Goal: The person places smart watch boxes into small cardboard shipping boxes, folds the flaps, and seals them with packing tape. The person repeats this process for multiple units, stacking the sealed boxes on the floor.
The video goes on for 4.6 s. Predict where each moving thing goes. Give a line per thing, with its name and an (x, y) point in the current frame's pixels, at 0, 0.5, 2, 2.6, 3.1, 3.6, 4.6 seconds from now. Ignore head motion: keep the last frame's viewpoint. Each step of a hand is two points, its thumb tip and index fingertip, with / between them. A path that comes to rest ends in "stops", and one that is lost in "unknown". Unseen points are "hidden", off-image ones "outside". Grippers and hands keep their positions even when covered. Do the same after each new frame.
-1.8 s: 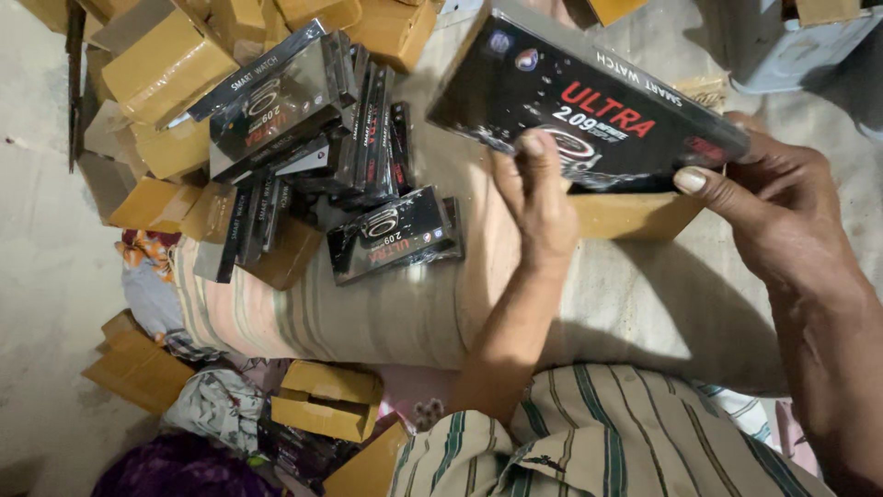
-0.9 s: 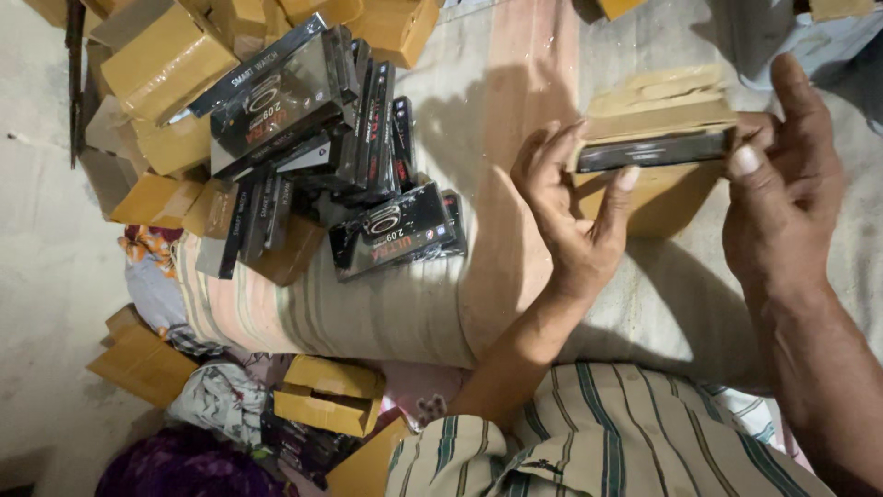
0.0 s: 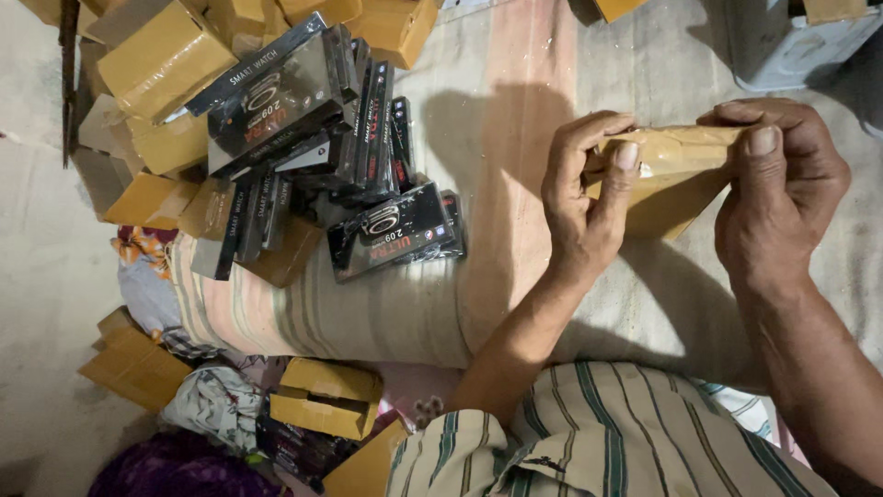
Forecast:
small brown cardboard shipping box: (669, 177) (662, 183) (731, 199) (684, 218) (617, 209) (649, 170) (643, 178)
piece of brown packing tape: hidden hidden hidden (835, 53) (785, 123) (691, 202) (684, 235)
left hand: (629, 152)/(614, 125) (626, 169)/(631, 157) (789, 133)/(792, 83) (729, 144)/(709, 130) (604, 164)/(563, 132) (645, 191)/(571, 141) (634, 200)/(566, 159)
right hand: (757, 128)/(730, 129) (740, 152)/(707, 135) (839, 19)/outside (843, 61)/(864, 63) (794, 125)/(803, 137) (713, 186)/(741, 98) (716, 229)/(772, 128)

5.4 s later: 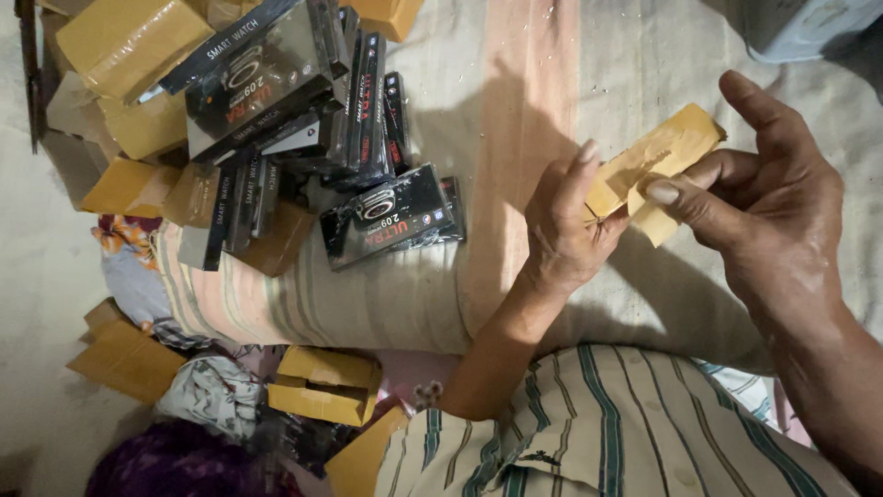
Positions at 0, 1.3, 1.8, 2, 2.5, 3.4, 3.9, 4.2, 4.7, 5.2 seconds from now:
small brown cardboard shipping box: (651, 162) (634, 129) (564, 176) (605, 195) (628, 186) (624, 185) (624, 191) (636, 188) (626, 185) (630, 156)
left hand: (636, 195)/(592, 147) (614, 156)/(602, 115) (515, 154)/(499, 123) (520, 173)/(516, 170) (568, 176)/(534, 182) (550, 161)/(526, 165) (580, 151)/(563, 143) (581, 148)/(564, 145) (590, 248)/(563, 172) (570, 176)/(576, 161)
right hand: (662, 188)/(730, 86) (597, 183)/(670, 95) (623, 153)/(624, 154) (671, 125)/(662, 150) (688, 119)/(691, 131) (683, 125)/(693, 135) (633, 166)/(649, 150) (631, 167)/(652, 138) (633, 244)/(672, 148) (624, 201)/(649, 158)

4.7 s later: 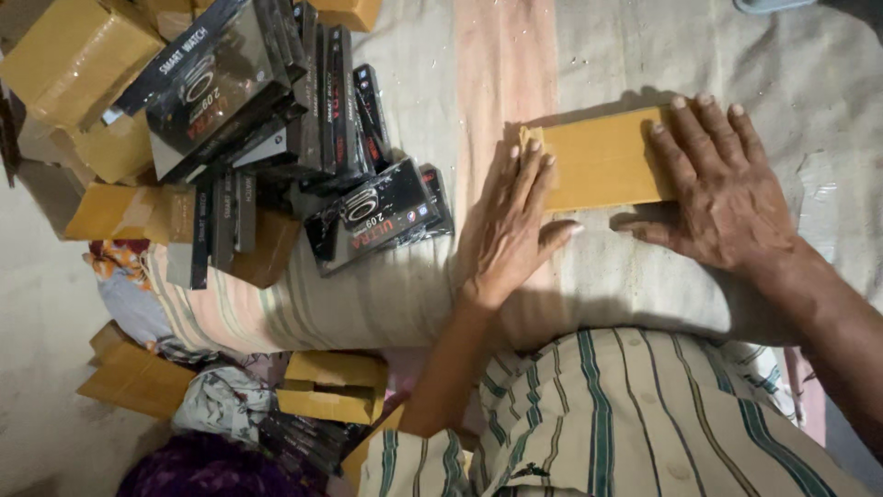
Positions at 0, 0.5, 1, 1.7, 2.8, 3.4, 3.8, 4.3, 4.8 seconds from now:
small brown cardboard shipping box: (611, 160) (614, 129) (612, 172) (590, 148) (620, 142) (617, 145) (616, 144) (628, 171) (623, 175)
left hand: (580, 229)/(545, 153) (554, 156)/(559, 139) (592, 183)/(579, 145) (485, 148)/(484, 119) (603, 122)/(571, 110) (584, 118)/(572, 110) (573, 132)/(569, 108) (604, 155)/(581, 130) (584, 164)/(576, 131)
right hand: (622, 222)/(656, 117) (611, 178)/(634, 129) (627, 179)/(626, 124) (593, 132)/(635, 70) (636, 121)/(661, 96) (626, 119)/(663, 100) (620, 126)/(665, 98) (623, 165)/(670, 115) (637, 155)/(665, 125)

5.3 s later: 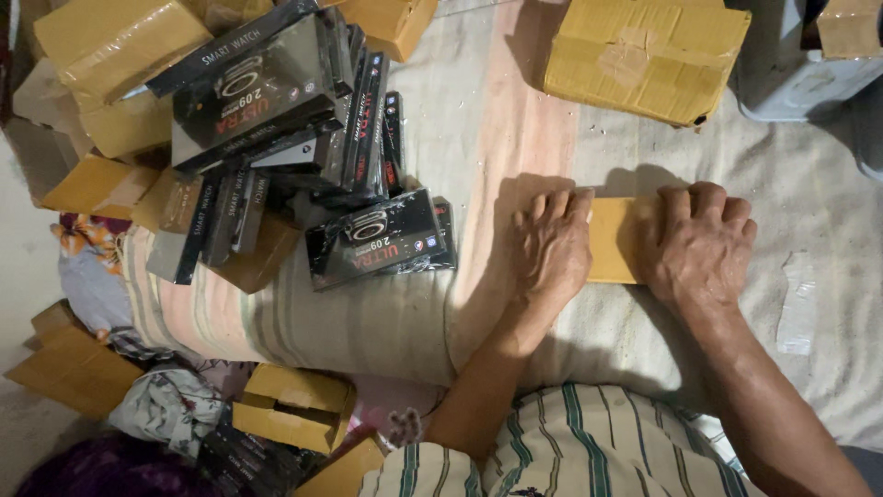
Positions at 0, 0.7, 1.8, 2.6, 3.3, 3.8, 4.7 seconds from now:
small brown cardboard shipping box: (624, 240) (622, 239) (638, 240) (619, 236) (626, 223) (617, 242) (621, 315)
left hand: (590, 218)/(586, 192) (591, 218)/(583, 196) (588, 225)/(577, 190) (609, 300)/(586, 218) (579, 233)/(592, 195) (517, 245)/(530, 203) (658, 267)/(628, 253)
right hand: (642, 218)/(669, 196) (643, 217)/(669, 199) (600, 217)/(620, 173) (623, 272)/(651, 199) (630, 265)/(647, 209) (662, 286)/(642, 236) (667, 298)/(678, 227)

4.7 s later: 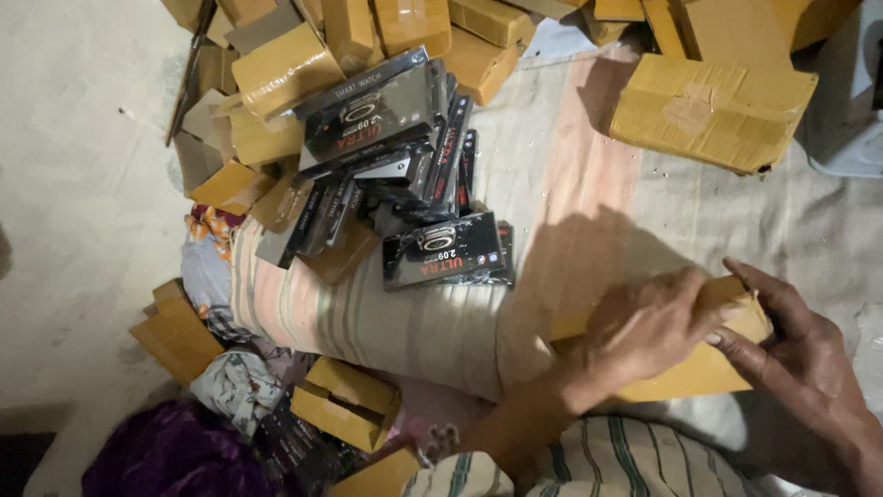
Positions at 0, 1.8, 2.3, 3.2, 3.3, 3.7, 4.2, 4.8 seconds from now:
small brown cardboard shipping box: hidden (307, 27) (795, 231) (755, 279) (759, 279) (740, 274) (724, 274) (747, 287)
black smart watch box: (441, 250) (441, 250) (441, 250) (441, 250) (441, 250) (441, 250) (437, 256) (566, 286)
left hand: (717, 306)/(688, 293) (394, 3)/outside (744, 357)/(733, 288) (664, 247)/(668, 202) (666, 248)/(670, 203) (675, 242)/(666, 218) (496, 284)/(511, 221) (588, 318)/(570, 218)
right hand: (726, 340)/(742, 272) (646, 275)/(652, 270) (794, 263)/(830, 241) (805, 253)/(801, 273) (809, 249)/(805, 271) (828, 266)/(833, 260) (810, 259)/(772, 236) (840, 292)/(800, 254)

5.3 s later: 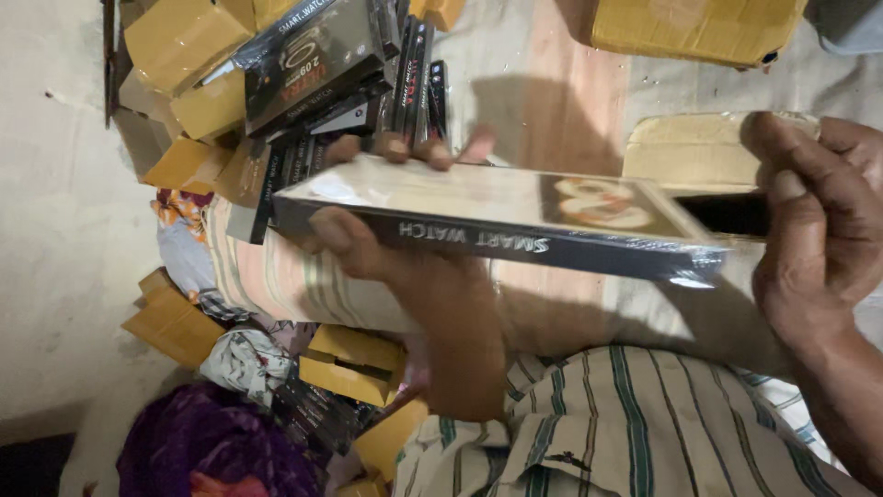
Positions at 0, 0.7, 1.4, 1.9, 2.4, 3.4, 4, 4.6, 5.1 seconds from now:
small brown cardboard shipping box: (715, 179) (666, 170) (655, 160) (654, 160) (675, 171) (743, 175) (728, 179) (685, 247) (689, 206)
black smart watch box: (504, 218) (513, 244) (605, 217) (585, 212) (687, 193) hidden hidden hidden hidden
left hand: (346, 208)/(366, 141) (373, 302)/(344, 224) (565, 229)/(413, 166) (695, 236)/(465, 173) (719, 223)/(576, 118) (683, 133)/(687, 119) (688, 166)/(695, 142) (664, 159)/(664, 151) (668, 100)/(651, 90)
right hand: (784, 180)/(763, 138) (728, 189)/(716, 135) (738, 194)/(712, 131) (730, 205)/(709, 135) (777, 190)/(755, 118) (815, 148)/(829, 140) (788, 172)/(790, 161) (735, 163)/(734, 147) outside

